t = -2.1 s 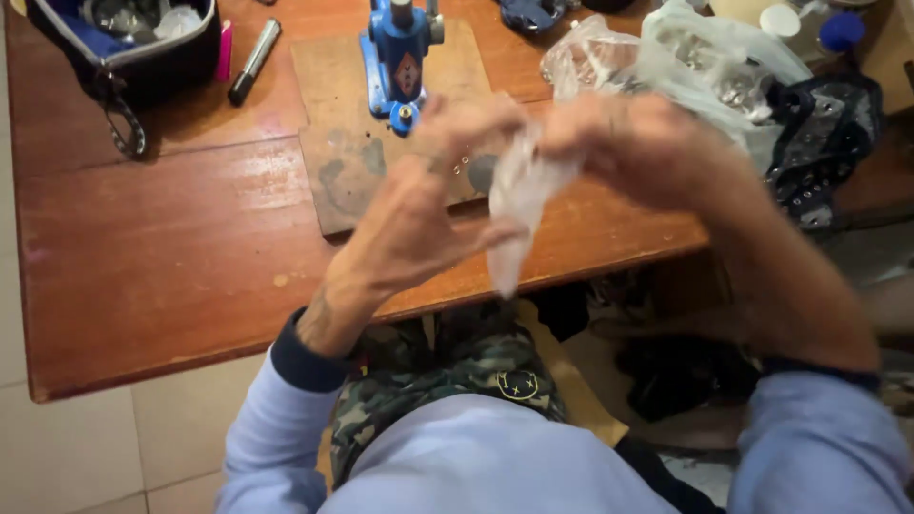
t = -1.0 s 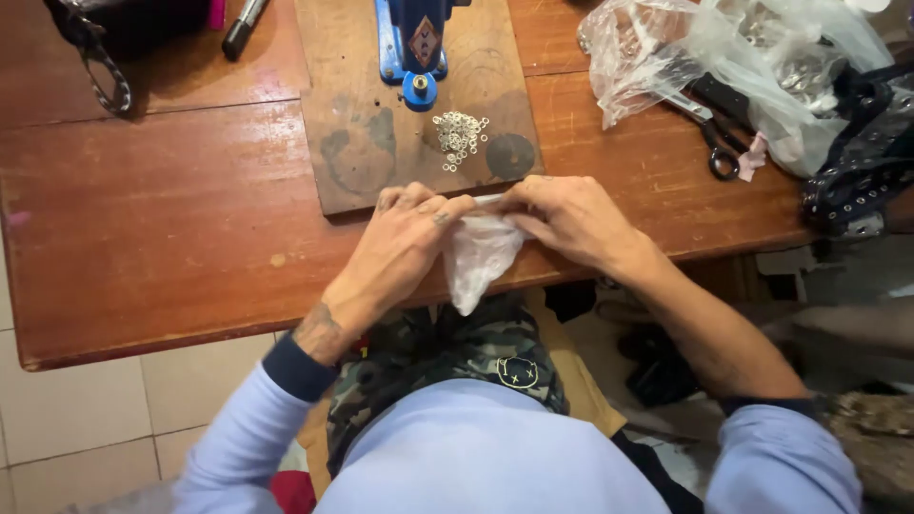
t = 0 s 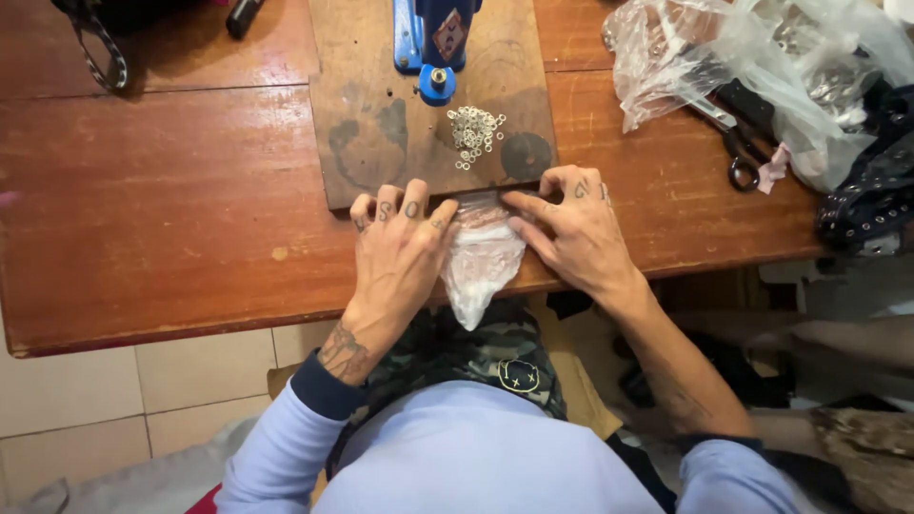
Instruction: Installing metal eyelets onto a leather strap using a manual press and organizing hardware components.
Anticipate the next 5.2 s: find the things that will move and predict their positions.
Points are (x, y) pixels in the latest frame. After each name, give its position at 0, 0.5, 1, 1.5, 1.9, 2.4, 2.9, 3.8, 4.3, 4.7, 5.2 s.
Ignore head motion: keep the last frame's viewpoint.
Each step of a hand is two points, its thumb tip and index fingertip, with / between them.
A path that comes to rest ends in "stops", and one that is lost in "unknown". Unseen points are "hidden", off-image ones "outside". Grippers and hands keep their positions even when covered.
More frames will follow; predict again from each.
small clear cone-shaped plastic bag: (478, 260) (490, 258) (486, 263) (484, 261) (485, 268) (486, 268) (479, 276) (489, 266) (485, 269) (475, 294) (464, 300)
pile of small metal eyelet washers: (476, 133) (476, 133) (464, 152) (460, 152) (468, 186) (479, 232) (467, 233) (481, 219) (481, 219) (479, 225) (477, 231)
left hand: (449, 225)/(450, 204) (457, 233)/(455, 211) (456, 237)/(454, 220) (453, 236)/(450, 223) (456, 240)/(452, 222) (457, 242)/(453, 224) (455, 238)/(450, 220) (431, 234)/(453, 216) (439, 236)/(456, 222) (431, 235)/(448, 228) (431, 234)/(442, 232)
right hand: (515, 228)/(511, 200) (590, 76)/(561, 117) (471, 88)/(498, 125) (467, 109)/(490, 135) (466, 189)/(497, 193) (532, 112)/(538, 155) (494, 207)/(525, 215) (523, 233)/(523, 223) (508, 236)/(501, 219) (461, 253)/(449, 248) (461, 262)/(456, 245)

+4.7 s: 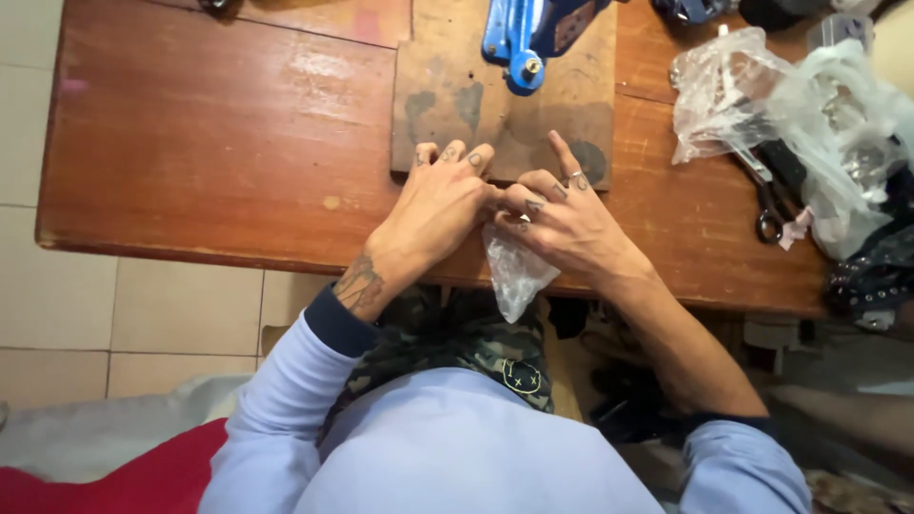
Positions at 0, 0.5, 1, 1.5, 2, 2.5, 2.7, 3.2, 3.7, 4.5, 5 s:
small clear cone-shaped plastic bag: (516, 268) (503, 272) (525, 252) (530, 243) (542, 230) (594, 231) (580, 244) (540, 221) (643, 205) stops
pile of small metal eyelet washers: (535, 202) (531, 208) (527, 214) (542, 212) (551, 220) (561, 231) (550, 241) (524, 221) hidden hidden hidden
crumpled clear plastic bag of eyelets: (720, 94) (720, 94) (720, 94) (720, 94) (720, 94) (720, 94) (720, 94) (720, 94) (761, 149) (694, 314) (685, 323)
left hand: (488, 202)/(503, 200) (488, 201)/(495, 203) (495, 209)/(497, 203) (492, 207)/(515, 186) (502, 207)/(534, 189) (526, 243)/(545, 233) (548, 266)/(553, 230) (529, 239)/(520, 157) (630, 227)/(639, 88) (661, 312)/(652, 301) (652, 323)/(679, 291)
right hand: (511, 226)/(500, 219) (508, 235)/(509, 216) (556, 223)/(548, 210) (580, 209)/(591, 180) (611, 198)/(614, 186) (675, 229)/(684, 221) (653, 240)/(659, 234) (659, 135)/(810, 14) (782, 132)/(788, 84) (695, 341)/(769, 256) (724, 319)/(683, 290)

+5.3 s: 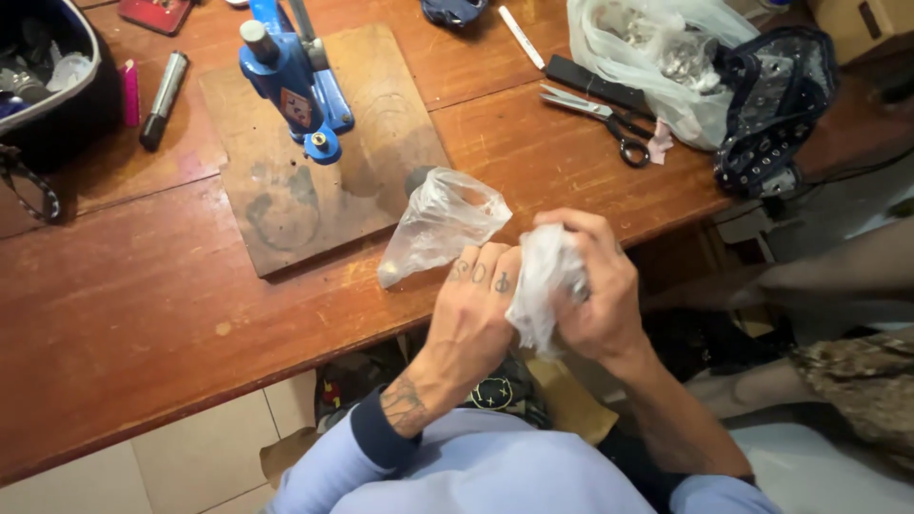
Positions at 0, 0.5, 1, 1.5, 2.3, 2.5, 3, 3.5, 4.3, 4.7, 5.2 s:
small clear cone-shaped plastic bag: (443, 221) (443, 221) (443, 221) (434, 214) (471, 282) (509, 299) (463, 257) (396, 265) (391, 197) (394, 266) (400, 238)
crumpled clear plastic bag of eyelets: (546, 283) (563, 249) (540, 174) (466, 210) hidden hidden hidden hidden hidden hidden hidden
left hand: (521, 297)/(526, 254) (540, 262)/(549, 231) (455, 190)/(439, 134) (423, 191)/(420, 176) (544, 345)/(559, 296) (508, 343)/(474, 227) (446, 275)/(448, 280) (417, 302)/(393, 225) (373, 229)/(367, 226) (385, 280)/(381, 269) (405, 253)/(408, 243)
right hand: (530, 284)/(539, 238) (566, 239)/(570, 224) (549, 183)/(549, 162) (468, 216)/(460, 194) (478, 234)/(501, 194) (492, 250)/(505, 222) (538, 212)/(555, 163) (431, 268)/(420, 247) (389, 235)/(374, 172) (446, 273)/(435, 266) (468, 240)/(473, 231)

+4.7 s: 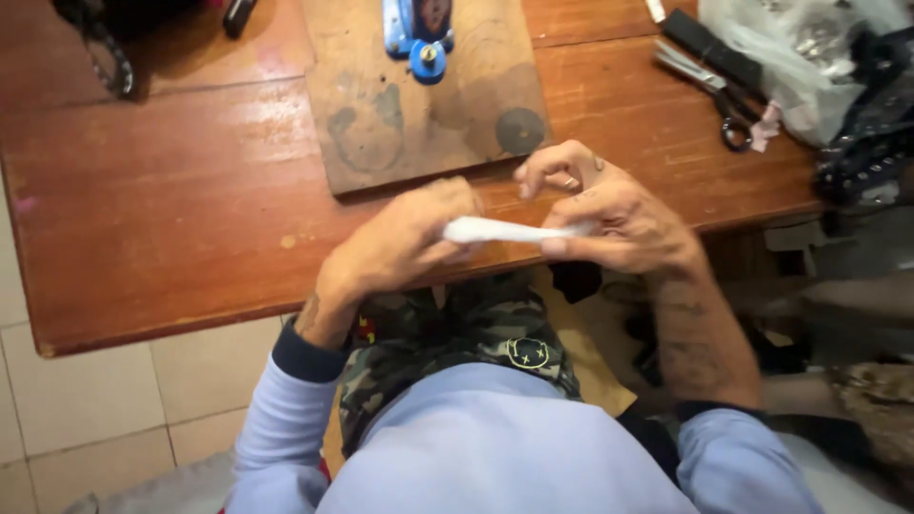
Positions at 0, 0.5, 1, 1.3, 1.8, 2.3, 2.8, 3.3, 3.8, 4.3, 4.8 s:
small clear cone-shaped plastic bag: (500, 231) (511, 201) (555, 221) (553, 212) (587, 202) (558, 207) (528, 230) (587, 195) (812, 59) hidden hidden
dark denim piece with metal eyelets: (868, 128) (868, 128) (868, 128) (868, 128) (868, 128) (868, 128) (868, 128) (868, 128) (868, 128) outside outside
left hand: (476, 243)/(473, 231) (501, 218)/(504, 208) (550, 243)/(549, 197) (550, 231)/(557, 202) (552, 218)/(557, 179) (532, 222)/(543, 202) (521, 218)/(531, 205) (559, 180)/(568, 194) (687, 98)/(686, 74) (797, 97)/(848, 70) (778, 41)/(767, 45)
right hand: (548, 248)/(537, 238) (571, 217)/(579, 209) (580, 223)/(587, 205) (559, 212)/(579, 189) (576, 193)/(597, 167) (551, 228)/(605, 201) (548, 211)/(593, 204) (581, 211)/(599, 169) (826, 61)/(857, 42) (874, 75)/(910, 45) outside

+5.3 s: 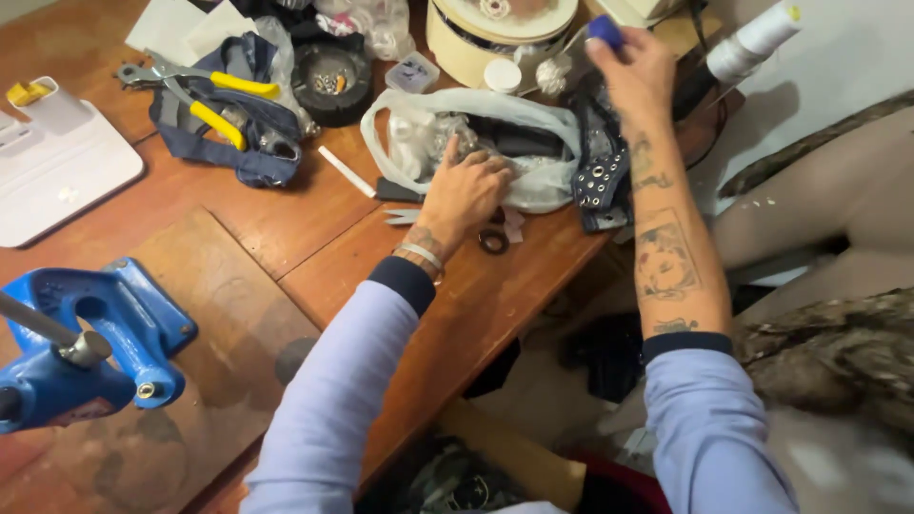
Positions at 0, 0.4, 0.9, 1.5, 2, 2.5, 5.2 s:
white plastic shopping bag of hardware: (471, 150) (482, 151) (473, 145) (496, 138) (490, 154) (477, 159) (482, 169)
small clear bottle with blue cap: (578, 54) (575, 70) (553, 64) (553, 64) (553, 64) (530, 66) (547, 72)
left hand: (502, 186)/(508, 181) (505, 150)/(498, 151) (503, 210)/(530, 204) (437, 152)/(441, 109) (475, 135)/(479, 91) (472, 175)/(461, 156) unknown
right hand: (586, 55)/(605, 34) (582, 62)/(604, 43) (552, 84)/(591, 39) (591, 200)/(572, 112) (525, 112)/(529, 93) (539, 38)/(546, 32) unknown

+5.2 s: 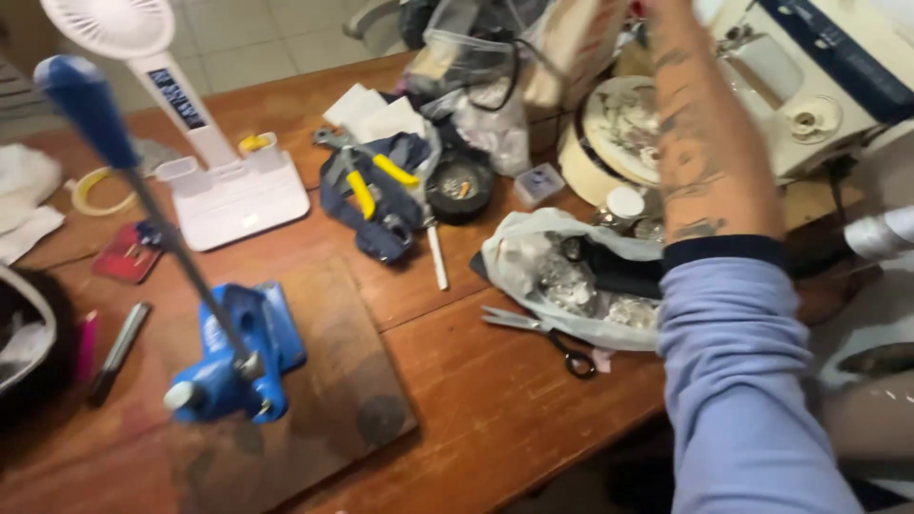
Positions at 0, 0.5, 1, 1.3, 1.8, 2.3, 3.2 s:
beige cloth tote bag: hidden hidden (541, 153) (557, 216) (560, 223) (541, 237) (534, 220)

